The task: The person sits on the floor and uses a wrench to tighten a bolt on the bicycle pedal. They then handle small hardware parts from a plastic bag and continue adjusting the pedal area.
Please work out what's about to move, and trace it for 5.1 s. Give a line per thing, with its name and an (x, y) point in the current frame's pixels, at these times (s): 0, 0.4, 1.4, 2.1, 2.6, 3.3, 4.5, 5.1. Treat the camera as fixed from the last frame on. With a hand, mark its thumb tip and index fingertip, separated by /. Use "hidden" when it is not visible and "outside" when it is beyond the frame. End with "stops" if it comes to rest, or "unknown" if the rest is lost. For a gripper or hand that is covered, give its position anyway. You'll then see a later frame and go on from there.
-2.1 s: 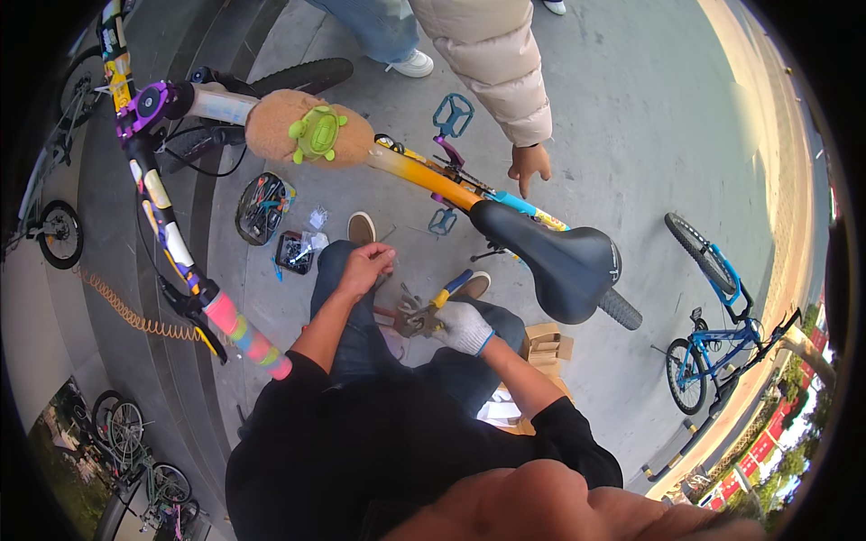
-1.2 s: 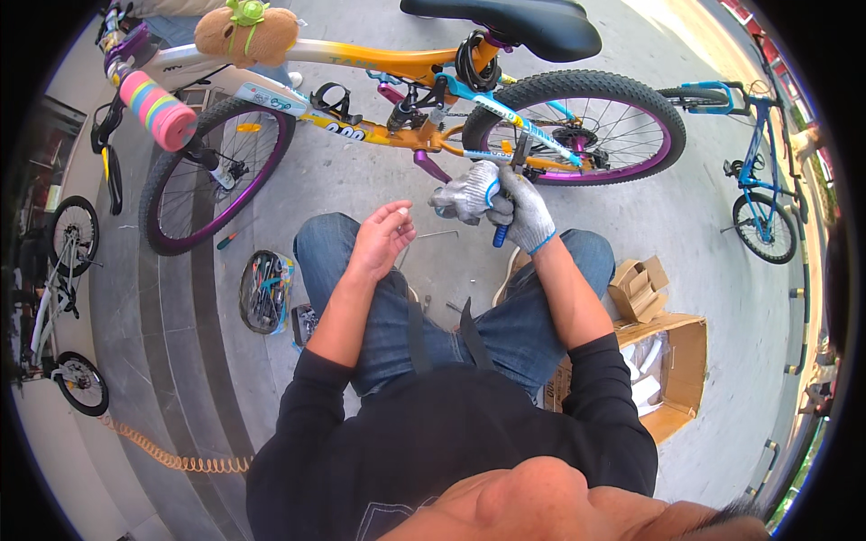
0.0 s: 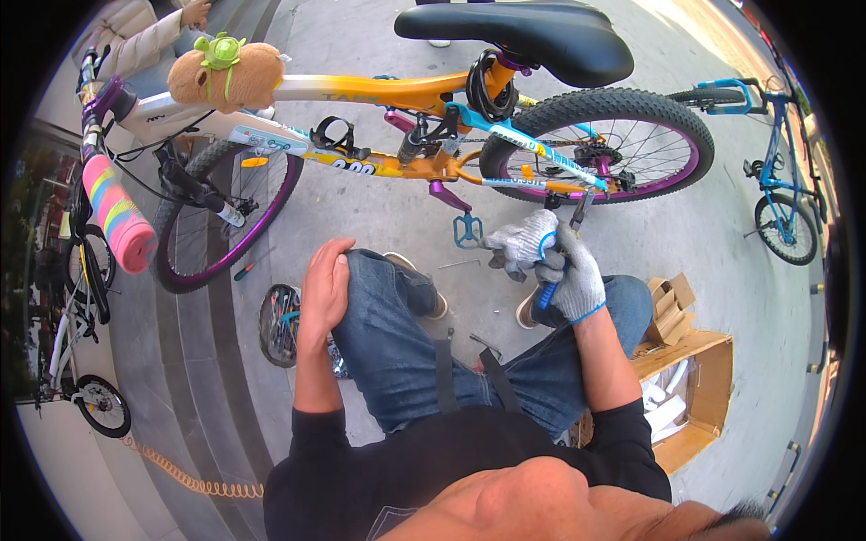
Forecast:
pliers with blue and yellow handles: (568, 239) (573, 237) (533, 236) (502, 319) (522, 350) (522, 350) hidden hidden
white work glove with blue cuff: (524, 242) (525, 238) (469, 215) (438, 205) (463, 238) (471, 250) (461, 245) (467, 265)
left hand: (343, 255)/(350, 241) (309, 242)/(315, 224) (435, 218)/(453, 215) (412, 209)/(429, 206) (446, 230)/(455, 233) (460, 255)/(456, 261) (463, 248)/(473, 238) (468, 250)/(481, 252)
right hand: (564, 225)/(552, 227) (548, 240)/(538, 225) (502, 246)/(502, 246) (508, 340)/(515, 341) (499, 235)/(504, 232) (495, 250)/(501, 249) (466, 279)/(474, 268) (472, 273)/(478, 263)

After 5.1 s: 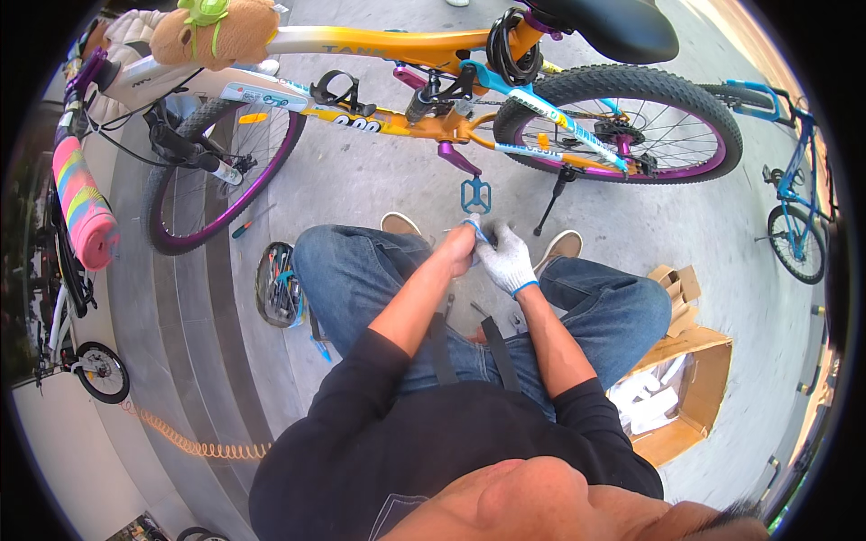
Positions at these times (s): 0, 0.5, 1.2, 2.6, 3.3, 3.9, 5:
white work glove with blue cuff: (474, 233) (463, 218) hidden hidden hidden hidden hidden
left hand: (476, 217)/(489, 219) (453, 194)/(472, 191) (453, 191)/(475, 175) (502, 200)/(490, 194) (490, 222)/(484, 217) (436, 188)/(464, 189) (377, 155)/(412, 158)
right hand: (479, 242)/(485, 231) (470, 249)/(473, 235) (470, 253)/(472, 240) (486, 239)/(494, 227) (489, 235)/(491, 227) (462, 253)/(476, 232) (497, 235)/(475, 231)

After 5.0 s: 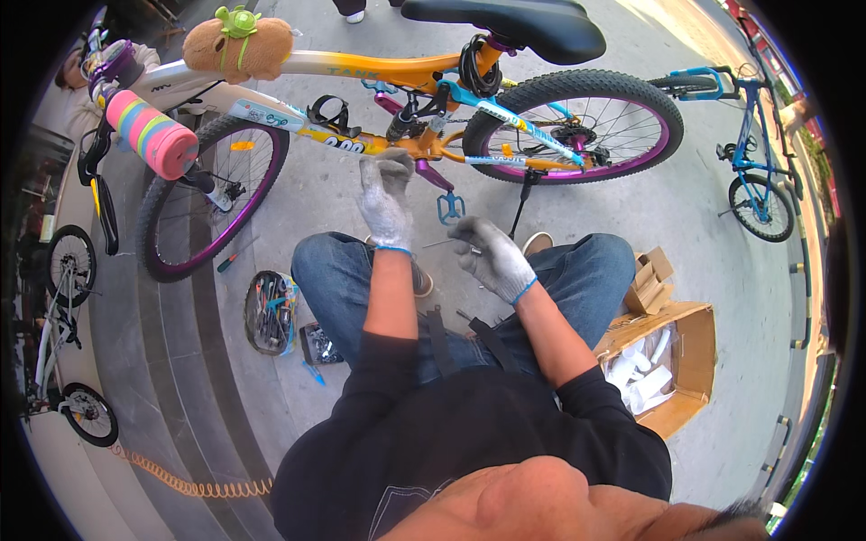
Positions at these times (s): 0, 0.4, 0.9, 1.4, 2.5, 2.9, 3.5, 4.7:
left hand: (370, 164)/(399, 166) (472, 261)/(482, 239) (452, 187)/(459, 171) (437, 132)/(439, 119) (434, 118)/(430, 106) (438, 120)/(431, 107) (438, 124)/(428, 110) (429, 126)/(429, 108)
right hand: (478, 226)/(458, 228) (546, 215)/(475, 203) (470, 174)/(464, 173) (448, 133)/(452, 124) (454, 144)/(449, 144) (451, 143)/(447, 136) (447, 148)/(445, 139) (442, 152)/(437, 149)

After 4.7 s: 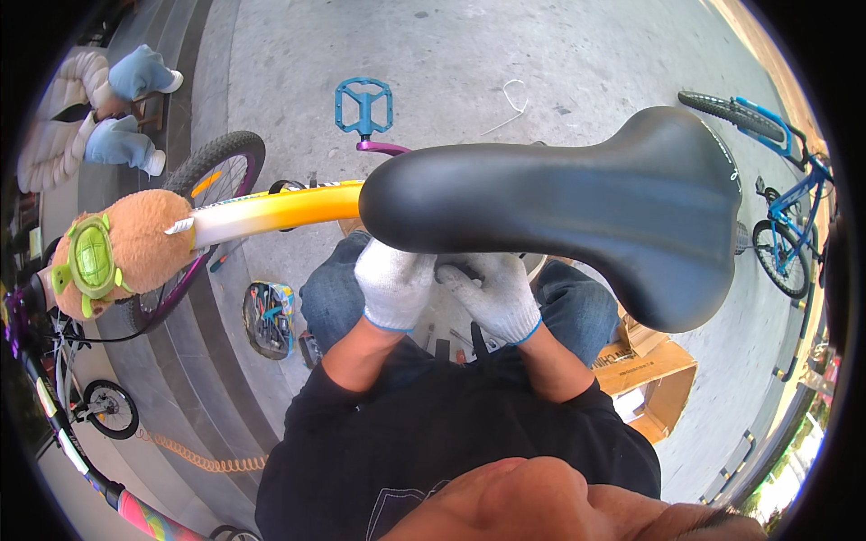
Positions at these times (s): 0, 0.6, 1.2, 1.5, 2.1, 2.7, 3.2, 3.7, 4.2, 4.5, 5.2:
small silver bolt: hidden hidden hidden hidden (461, 265) (466, 312) (463, 324) (460, 317) (390, 295) (350, 286) (314, 299)
left hand: (429, 237)/(431, 219) (430, 240)/(429, 226) (431, 241)/(427, 227) (434, 238)/(429, 225) (449, 271)/(452, 247) (459, 323)/(458, 309) (459, 337)/(452, 324) (454, 330)/(448, 316) (393, 305)/(397, 283) (347, 297)/(351, 272) (314, 308)/(318, 283)
right hand: (444, 275)/(438, 256) (443, 275)/(440, 251) (444, 274)/(442, 247) (443, 273)/(441, 248) (476, 273)/(476, 252) (473, 325)/(474, 306) (468, 330)/(470, 311) (465, 326)/(469, 306) (488, 275)/(490, 262) (487, 314)/(491, 309) (490, 283)/(492, 279)

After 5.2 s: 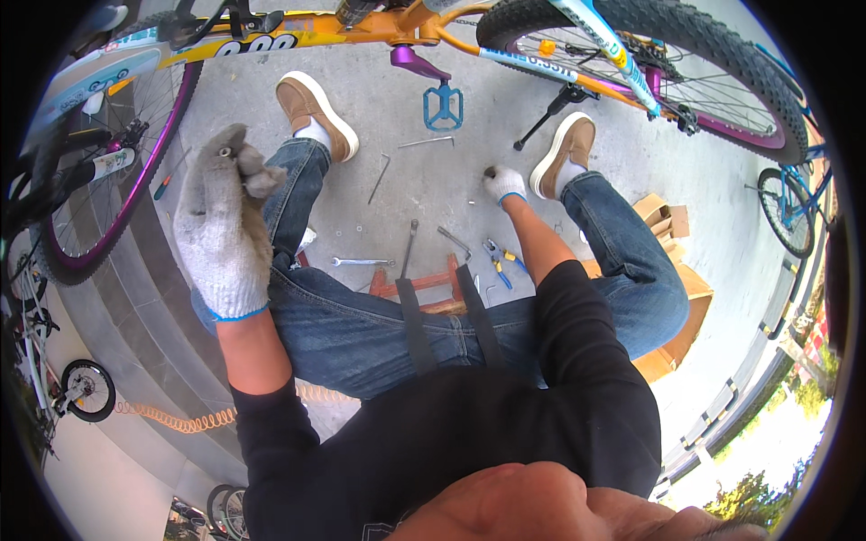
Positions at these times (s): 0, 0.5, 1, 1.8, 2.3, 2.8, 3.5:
small silver bolt: (225, 151) (320, 126) (401, 133) (502, 159) (499, 175) (509, 175) (470, 155)
small black hardware part: hidden hidden (470, 131) (511, 169) (529, 184) (524, 173) hidden
left hand: (222, 164)/(236, 130) (320, 139)/(328, 120) (395, 153)/(399, 119) (481, 178)/(486, 147) (487, 190)/(497, 153) (488, 192)/(496, 156) (454, 181)/(461, 142)
right hand: (484, 175)/(486, 171) (491, 104)/(496, 102) (477, 134)/(475, 117) (523, 181)/(523, 153) (543, 186)/(552, 164) (525, 189)/(539, 168) (489, 174)/(485, 149)

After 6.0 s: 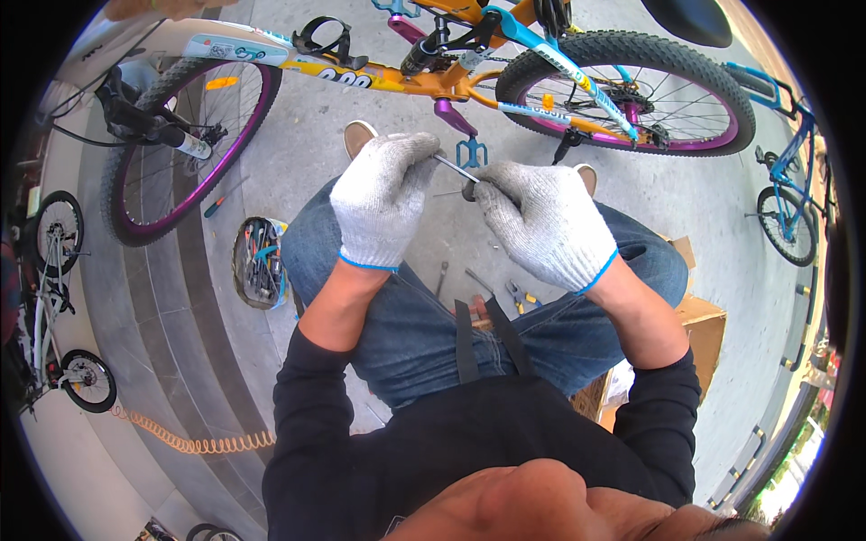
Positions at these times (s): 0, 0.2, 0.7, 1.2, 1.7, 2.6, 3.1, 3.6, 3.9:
small silver bolt: (434, 154) (441, 160) (445, 160) (421, 144) (437, 149) (481, 183) (477, 168) (469, 165) (465, 163)
thin dark hex key: (459, 169) (465, 172) (468, 171) (443, 163) (473, 160) (500, 146) (518, 148) (503, 153) (511, 145)
left hand: (426, 164)/(429, 145) (431, 167)/(434, 148) (438, 165)/(435, 151) (430, 159)/(420, 147) (440, 166)/(434, 145) (463, 187)/(477, 164) (468, 178)/(469, 159) (472, 186)/(482, 167) (464, 176)/(464, 158)
right hand: (490, 190)/(484, 187) (496, 191)/(494, 185) (496, 192)/(504, 185) (473, 188)/(471, 177) (492, 190)/(486, 176) (487, 180)/(479, 175) (489, 176)/(490, 158) (485, 188)/(480, 177) (501, 174)/(492, 172)

